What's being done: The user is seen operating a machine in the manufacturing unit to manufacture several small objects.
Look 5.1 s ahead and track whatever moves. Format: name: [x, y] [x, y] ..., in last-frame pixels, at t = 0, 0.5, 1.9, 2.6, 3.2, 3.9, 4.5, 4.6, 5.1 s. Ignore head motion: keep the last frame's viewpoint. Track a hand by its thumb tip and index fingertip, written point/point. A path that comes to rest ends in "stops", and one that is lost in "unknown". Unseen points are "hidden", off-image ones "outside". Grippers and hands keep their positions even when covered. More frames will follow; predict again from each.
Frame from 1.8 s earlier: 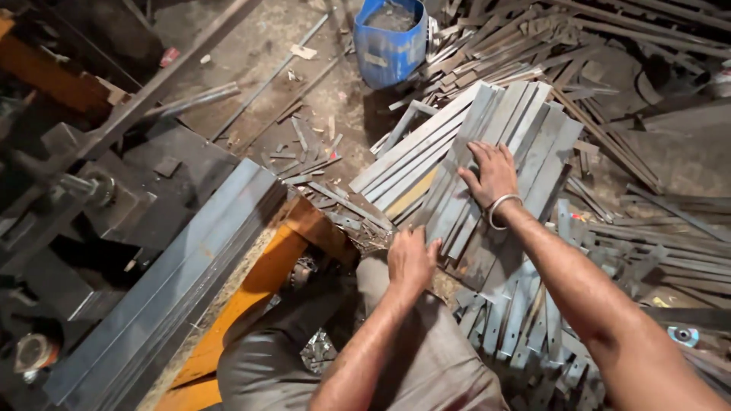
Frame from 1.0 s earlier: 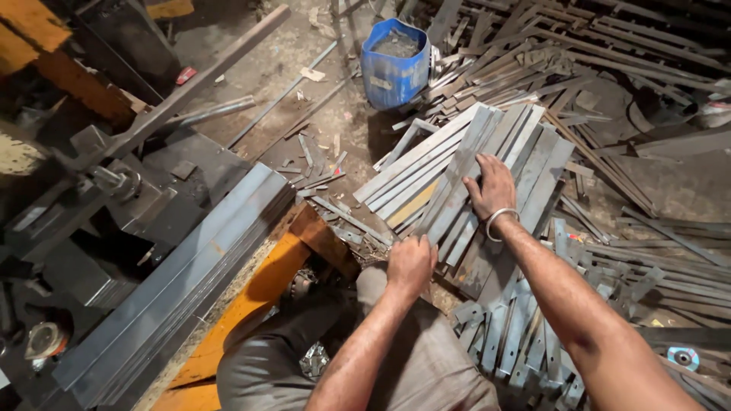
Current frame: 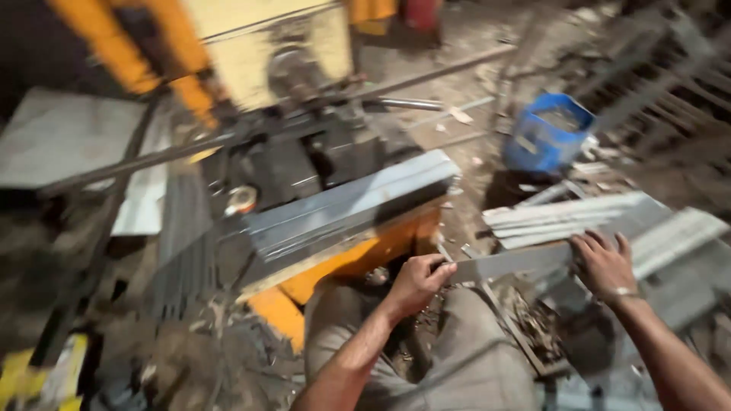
flat grey metal strip: [530, 259] [355, 208] [343, 221] [343, 221] [343, 221] [343, 221] [343, 221] [343, 221] hidden
flat grey metal strip: hidden hidden hidden [592, 265] [602, 265] [556, 264] [439, 249] [400, 240] [328, 223]
left hand: [453, 264]/[444, 268] [273, 245]/[259, 226] [250, 246]/[223, 229] [539, 316]/[531, 292] [552, 313]/[538, 299] [474, 290]/[467, 298] [327, 279]/[331, 274] [295, 282]/[288, 257] [239, 272]/[206, 260]
right hand: [572, 265]/[571, 235] [441, 196]/[441, 165] [439, 184]/[450, 148] [588, 273]/[607, 255] [609, 267]/[636, 253] [596, 271]/[627, 245] [507, 249]/[507, 222] [476, 234]/[475, 204] [407, 202]/[404, 180]

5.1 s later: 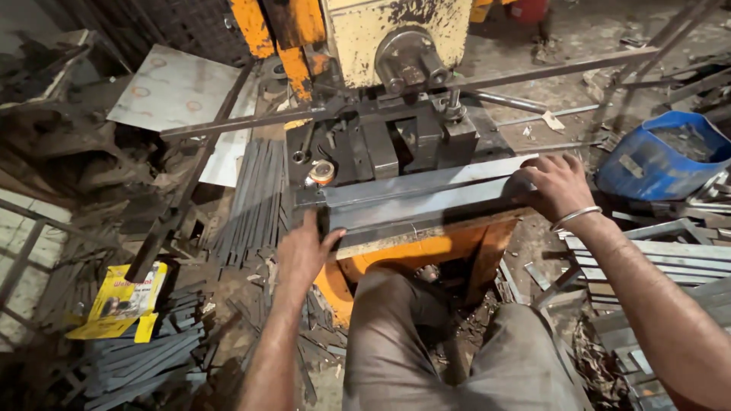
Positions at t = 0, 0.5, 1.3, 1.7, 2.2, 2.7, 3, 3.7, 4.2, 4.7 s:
flat grey metal strip: outside outside outside outside [728, 331] [671, 328] [648, 324] [642, 310] [648, 310] [654, 307]
left hand: [344, 232]/[316, 215] [346, 226]/[319, 200] [569, 303]/[562, 282] [676, 390]/[662, 357] [643, 361]/[615, 333] [575, 347]/[565, 342] [567, 319]/[567, 319] [551, 299]/[529, 290] [564, 318]/[543, 292] [567, 313]/[547, 288]
right hand: [516, 199]/[518, 176] [518, 202]/[525, 166] [727, 300]/outside outside outside outside [693, 339]/[706, 301] [691, 330]/[711, 297] stops

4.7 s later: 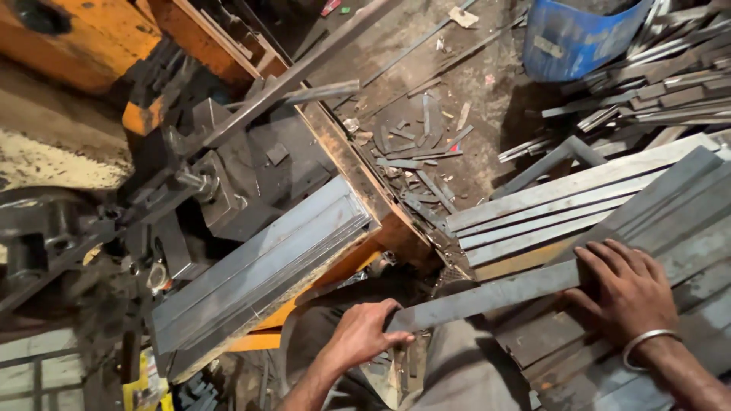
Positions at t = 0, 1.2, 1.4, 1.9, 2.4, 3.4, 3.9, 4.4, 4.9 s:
flat grey metal strip: [511, 290] [247, 304] [218, 283] [219, 274] [207, 292] stops
flat grey metal strip: hidden hidden hidden hidden hidden [588, 282] [596, 298] [521, 317] [356, 327]
left hand: [413, 342]/[399, 311] [187, 373]/[167, 344] [172, 341]/[152, 316] [170, 328]/[158, 301] [160, 342]/[127, 324] [529, 386]/[505, 359] [507, 348]/[490, 339] [403, 353]/[406, 341] [249, 384]/[250, 345]
right hand: [568, 292]/[583, 247] [346, 257]/[336, 220] [311, 236]/[305, 198] [312, 221]/[306, 187] [339, 217]/[341, 166] [610, 306]/[652, 281] [618, 310]/[660, 287] [640, 305]/[635, 268] [465, 297]/[461, 266]

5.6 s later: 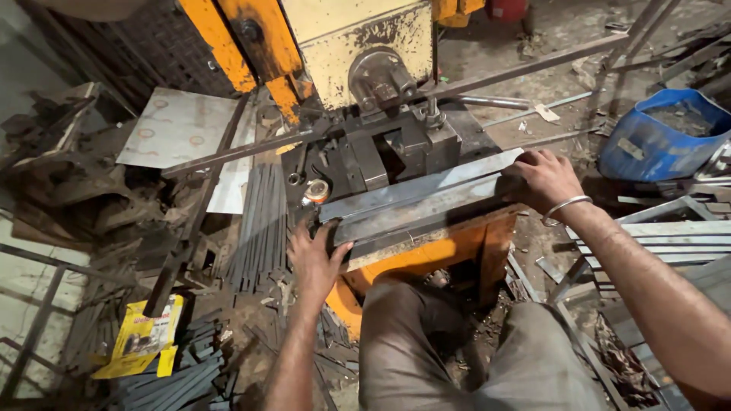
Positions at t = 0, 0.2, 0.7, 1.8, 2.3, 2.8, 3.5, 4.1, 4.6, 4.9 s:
flat grey metal strip: hidden hidden hidden outside outside outside outside [548, 236] [415, 193] [410, 191]
left hand: [351, 245]/[332, 222] [353, 244]/[331, 225] [350, 242]/[326, 225] [678, 376]/[654, 348] [658, 337]/[639, 311] [679, 379]/[673, 350] [677, 361]/[671, 328] [445, 278]/[446, 243] [373, 224]/[364, 199] [369, 218]/[353, 198]
right hand: [509, 198]/[504, 173] [508, 197]/[513, 165] [506, 202]/[517, 157] outside outside outside outside [493, 253]/[483, 236] [483, 188]/[475, 160] [486, 182]/[491, 159]

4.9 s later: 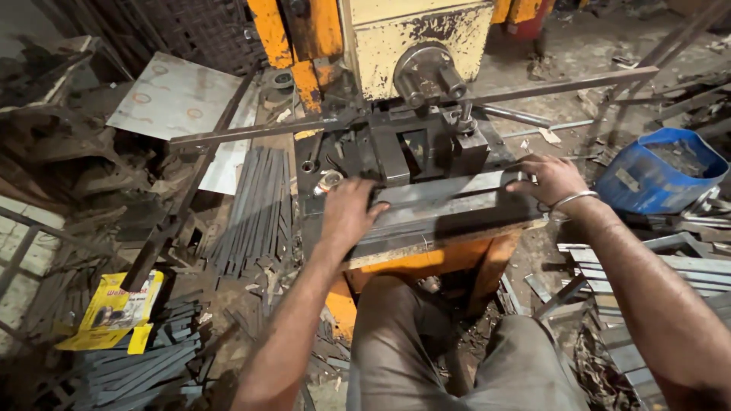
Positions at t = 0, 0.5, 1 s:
flat grey metal strip: [436, 190] [429, 190] [463, 189]
left hand: [390, 211]/[376, 189] [360, 210]/[344, 193] [400, 220]/[381, 191]
right hand: [508, 191]/[514, 169] [507, 189]/[511, 165] [566, 198]/[586, 166]

